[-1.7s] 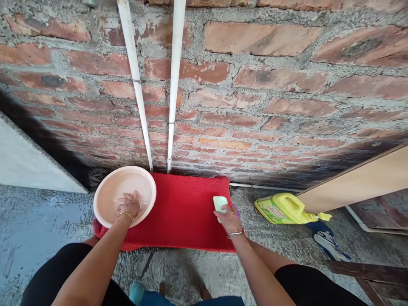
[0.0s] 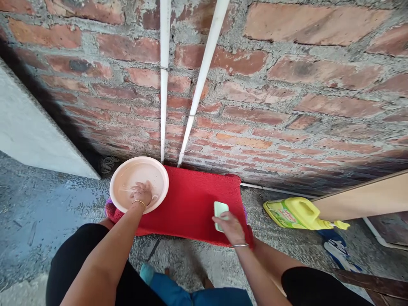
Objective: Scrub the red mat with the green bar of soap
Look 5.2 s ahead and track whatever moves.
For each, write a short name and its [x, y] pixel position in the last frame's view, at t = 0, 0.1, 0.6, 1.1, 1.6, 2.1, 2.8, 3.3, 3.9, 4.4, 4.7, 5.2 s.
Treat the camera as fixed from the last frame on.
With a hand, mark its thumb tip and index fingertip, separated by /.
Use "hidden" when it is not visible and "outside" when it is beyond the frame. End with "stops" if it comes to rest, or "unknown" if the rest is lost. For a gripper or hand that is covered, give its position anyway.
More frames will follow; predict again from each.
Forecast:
light green scrub brush: [221, 215] [205, 215] [200, 214] [187, 225] [194, 229] [189, 217] [184, 203] [250, 218] [180, 190] [198, 189] [210, 189] [174, 178]
right hand: [214, 217]/[219, 217] [199, 218]/[203, 217] [198, 223]/[201, 220] [185, 235]/[189, 231] [193, 242]/[195, 236] unknown

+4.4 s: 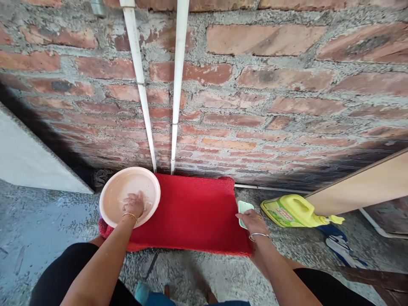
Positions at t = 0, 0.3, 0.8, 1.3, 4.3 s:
light green scrub brush: [191, 196] [202, 194] [166, 186] hidden hidden
left hand: [141, 204]/[139, 193] [141, 207]/[142, 193] [147, 202]/[139, 189] [148, 202]/[139, 188] [152, 207]/[153, 201]

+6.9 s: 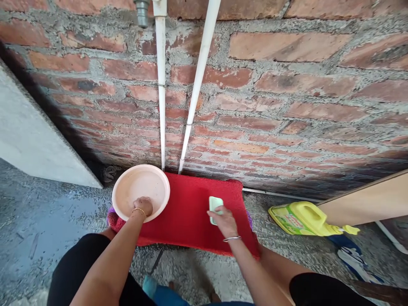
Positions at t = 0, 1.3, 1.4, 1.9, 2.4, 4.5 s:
light green scrub brush: [215, 209] [187, 227] [172, 230] [185, 238] [237, 237] [256, 244]
left hand: [146, 210]/[147, 203] [147, 209]/[147, 204] [147, 209]/[147, 203] [147, 209]/[147, 202] [147, 210]/[147, 204] [163, 218]/[157, 213]
right hand: [210, 211]/[214, 212] [185, 237]/[188, 234] [172, 243]/[173, 237] [186, 252]/[188, 245] [232, 244]/[236, 244] [252, 246]/[254, 244]

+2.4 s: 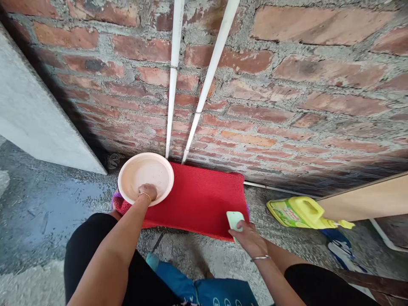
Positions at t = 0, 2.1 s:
light green scrub brush: [236, 224] [253, 231]
left hand: [151, 196]/[151, 190] [167, 203]/[161, 198]
right hand: [230, 229]/[234, 230] [249, 232]/[251, 231]

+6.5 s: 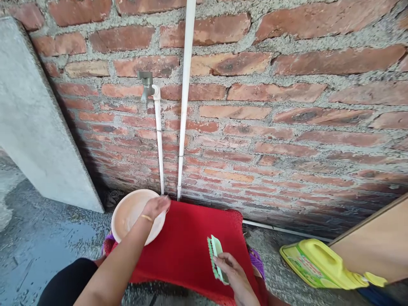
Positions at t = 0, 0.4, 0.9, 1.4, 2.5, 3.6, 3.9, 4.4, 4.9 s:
light green scrub brush: [217, 258] [205, 256] [178, 221] [224, 233] [234, 223] [238, 226] [181, 220] [203, 228] [207, 226]
left hand: [161, 197]/[162, 197] [147, 216]/[147, 211] [144, 231]/[145, 219] unknown
right hand: [214, 255]/[217, 261] [199, 253]/[204, 257] [176, 230]/[178, 226] [218, 235]/[220, 236] [227, 224]/[233, 227] [231, 227]/[236, 229] [177, 224]/[180, 223] [200, 235]/[204, 233] [201, 228]/[205, 228]

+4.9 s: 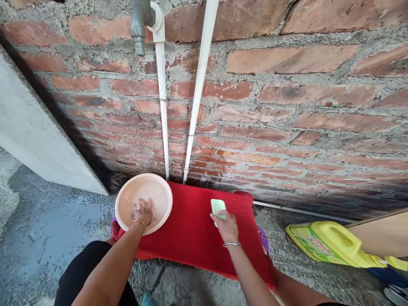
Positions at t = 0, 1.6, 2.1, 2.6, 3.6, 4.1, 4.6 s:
light green scrub brush: [219, 211] [178, 222] [265, 253] [171, 237] [245, 258] [174, 252] [242, 265]
right hand: [211, 213]/[216, 213] [176, 233]/[179, 227] [222, 232]/[224, 232] [171, 250]/[174, 244] [236, 257]/[242, 265] [172, 268]/[176, 257] [236, 269]/[243, 273]

